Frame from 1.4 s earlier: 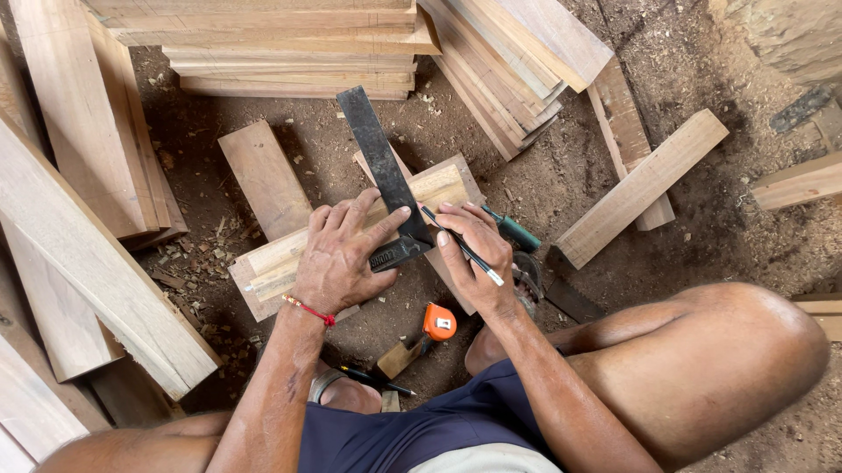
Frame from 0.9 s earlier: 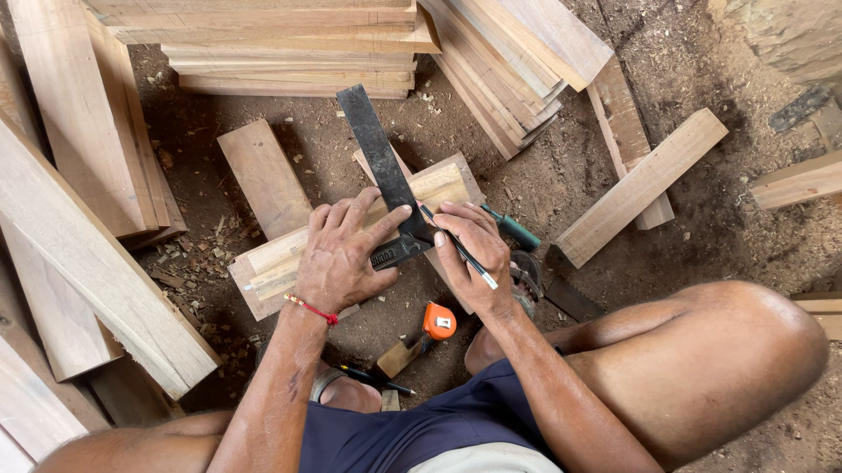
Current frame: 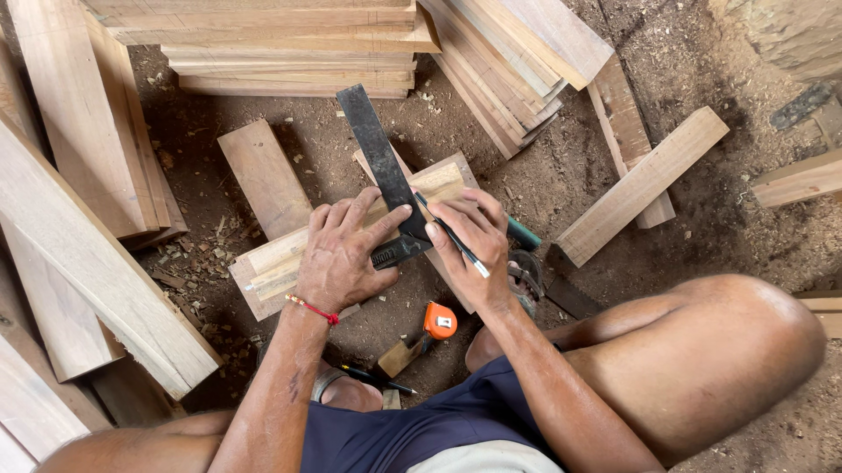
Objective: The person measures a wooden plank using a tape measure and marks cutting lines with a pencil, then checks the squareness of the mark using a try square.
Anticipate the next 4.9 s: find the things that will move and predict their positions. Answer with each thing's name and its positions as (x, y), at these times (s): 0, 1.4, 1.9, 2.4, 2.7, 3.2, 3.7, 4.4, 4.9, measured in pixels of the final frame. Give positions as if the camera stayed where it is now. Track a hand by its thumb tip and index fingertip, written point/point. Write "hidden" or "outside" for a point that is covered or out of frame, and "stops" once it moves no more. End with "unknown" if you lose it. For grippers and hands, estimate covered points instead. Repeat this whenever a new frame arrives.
black metal try square: (387, 177) (390, 167) (390, 167) (392, 169) (392, 170) (393, 182) (361, 215) (363, 214) (363, 202)
dark pencil with white end: (453, 236) (477, 238) (473, 238) (458, 233) (467, 241) (491, 250) (397, 295) (373, 269) (342, 302)
left hand: (391, 275)/(407, 212) (392, 267)/(411, 207) (392, 267)/(411, 207) (393, 270)/(413, 209) (393, 271)/(412, 209) (389, 262)/(401, 221) (358, 269)/(346, 243) (389, 267)/(402, 263) (330, 278)/(361, 292)
right hand: (427, 228)/(433, 206) (454, 227)/(451, 211) (451, 231)/(448, 214) (433, 227)/(438, 203) (443, 235)/(446, 214) (458, 250)/(462, 238) (391, 312)/(411, 314) (410, 271)/(395, 240) (423, 261)/(406, 230)

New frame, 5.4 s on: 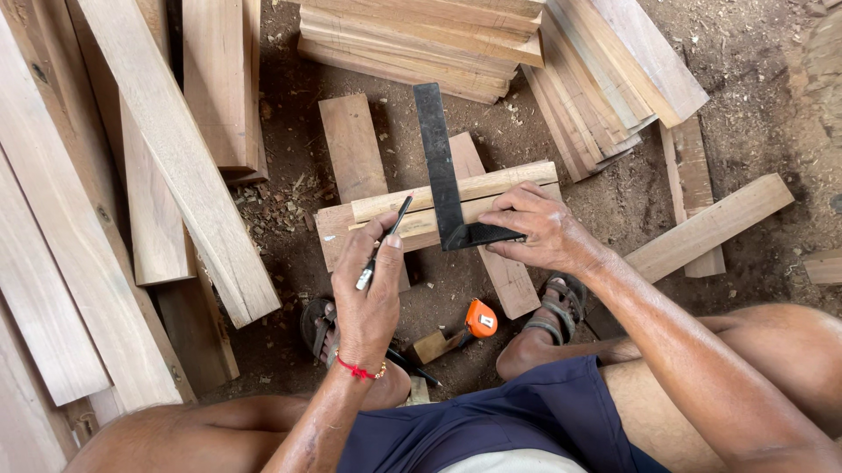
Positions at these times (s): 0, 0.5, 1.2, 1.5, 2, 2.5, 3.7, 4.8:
dark pencil with white end: (384, 243) (404, 247) (413, 240) (418, 241) (417, 240) (424, 245) (430, 298) (401, 246)
left hand: (393, 238)/(394, 217) (417, 248)/(409, 220) (425, 245)/(417, 210) (430, 246)/(421, 211) (428, 245)/(421, 212) (432, 253)/(427, 217) (441, 285)/(439, 261) (409, 247)/(405, 217)

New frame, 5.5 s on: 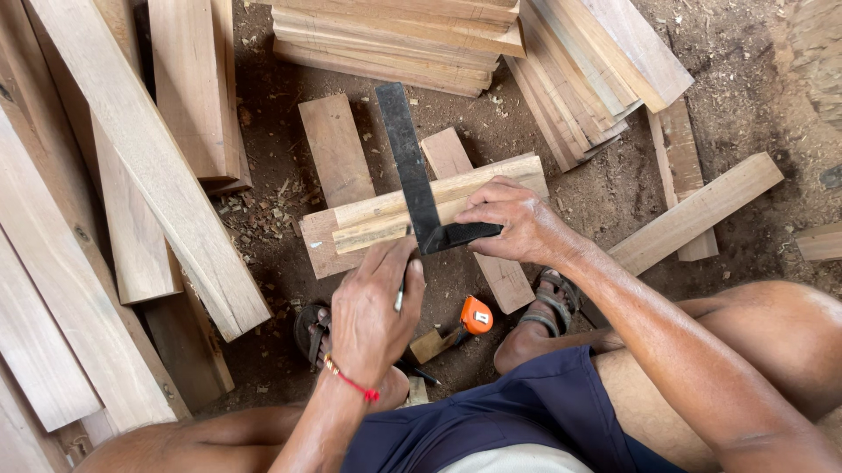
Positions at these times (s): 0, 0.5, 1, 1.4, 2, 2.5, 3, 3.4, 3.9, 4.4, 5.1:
black metal try square: (416, 183) (416, 183) (416, 181) (380, 193) (377, 198) (375, 196) (375, 196) (373, 196) (373, 198) (407, 137) (617, 131)
dark pencil with white end: (403, 279) (395, 236) (401, 301) (296, 257) (317, 256) (333, 251) (356, 256) (344, 297) (360, 277) (301, 235) (319, 217)
left hand: (413, 265)/(408, 242) (409, 238)/(393, 205) (413, 288)/(411, 279) (311, 245)/(309, 221) (325, 247)/(323, 221) (343, 248)/(334, 219) (365, 254)/(356, 227) (356, 280)/(359, 263) (370, 274)/(362, 252) (310, 223)/(325, 245) (342, 198)/(329, 225)
right hand: (475, 250)/(459, 220) (476, 249)/(462, 220) (475, 250)/(463, 220) (441, 262)/(429, 230) (436, 265)/(422, 232) (436, 264)/(421, 232) (437, 261)/(420, 235) (435, 266)/(420, 234) (433, 266)/(419, 236) (453, 218)/(454, 194) (559, 174)/(567, 174)

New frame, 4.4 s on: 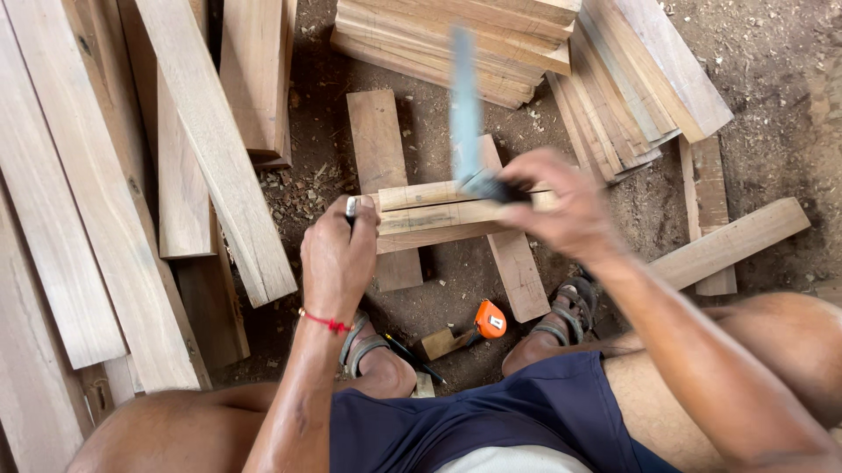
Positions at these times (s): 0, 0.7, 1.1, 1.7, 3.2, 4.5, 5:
black metal try square: (467, 131) (662, 155) (619, 161) (618, 161) (463, 190) stops
dark pencil with white end: (351, 213) (363, 201) hidden hidden (387, 203) (435, 214) (438, 255)
short pale wooden plank: (467, 217) (474, 230) (468, 230) (477, 236) (469, 230) stops
left hand: (363, 201)/(371, 226) (390, 185)/(369, 212) (372, 185)/(360, 236) (397, 229)/(372, 204) (392, 199)/(397, 193) (442, 225)/(437, 197) (447, 264)/(445, 246)
right hand: (501, 213)/(503, 192) (599, 189)/(605, 192) (582, 177)/(580, 187) (581, 198)/(587, 191) (503, 259)/(500, 228) stops

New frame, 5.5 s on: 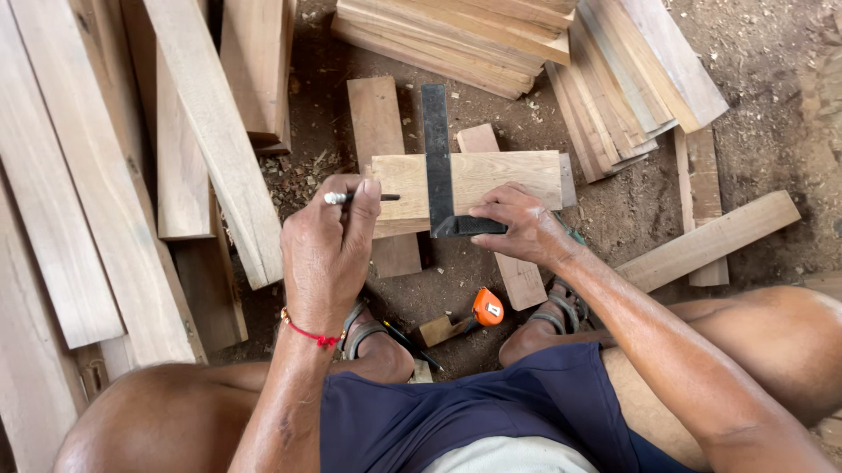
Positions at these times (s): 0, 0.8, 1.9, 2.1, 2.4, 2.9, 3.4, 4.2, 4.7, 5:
black metal try square: (439, 176) (403, 179) (402, 180) (404, 177) (426, 181) (432, 173) (473, 173) stops
dark pencil with white end: (362, 197) (332, 189) (377, 216) (383, 270) (467, 237) (578, 206) (639, 288) (535, 280) (540, 276) (537, 271)
left hand: (369, 188)/(367, 195) (332, 178)/(342, 178) (383, 224)/(380, 204) (395, 267)/(389, 282) (470, 224)/(486, 214) (441, 250)/(464, 195) (434, 251)/(473, 213) stops
right hand: (479, 242)/(475, 213) (446, 244)/(442, 217) (445, 249)/(439, 221) (443, 247)/(437, 221) (464, 226)/(454, 215) (581, 198)/(547, 211) (647, 268)/(601, 285) (522, 270)/(515, 262) (527, 264)/(520, 255) (524, 259)/(518, 248)

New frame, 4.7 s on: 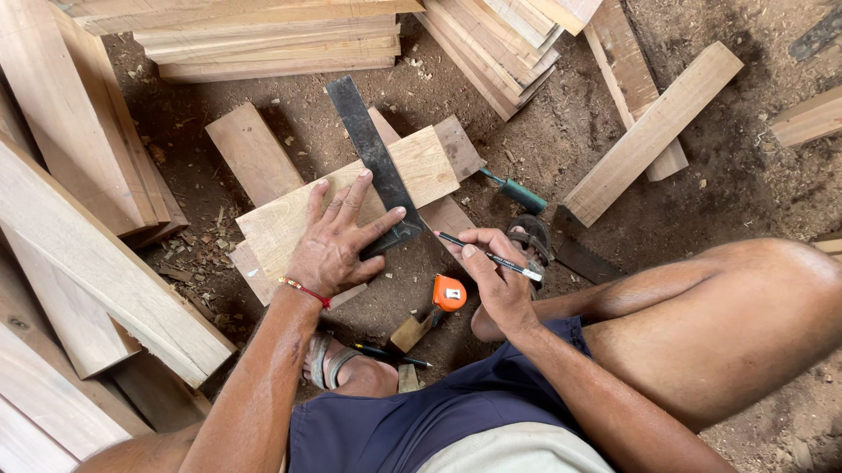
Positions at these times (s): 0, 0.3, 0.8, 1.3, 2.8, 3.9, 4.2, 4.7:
black metal try square: (382, 171) (381, 170) (381, 167) (378, 166) (381, 166) (531, 118) (538, 108) (454, 172)
dark pencil with white end: (488, 256) (479, 256) (468, 237) (454, 250) (435, 181) (567, 198) (582, 196) (516, 227)
short pale wooden plank: (347, 204) (347, 204) (347, 204) (347, 204) (347, 204) (348, 208) (295, 163) (353, 206)
left hand: (382, 264)/(402, 212) (382, 264)/(402, 212) (379, 263)/(402, 211) (380, 265)/(402, 211) (378, 261)/(402, 212) (374, 249)/(342, 169) (323, 177)/(299, 157) (368, 218)/(372, 224)
right hand: (469, 249)/(462, 240) (459, 250)/(454, 238) (448, 233)/(447, 212) (431, 249)/(433, 224) (414, 180)/(408, 159) (556, 178)/(544, 175) (571, 176)/(561, 171) (501, 215)/(489, 217)

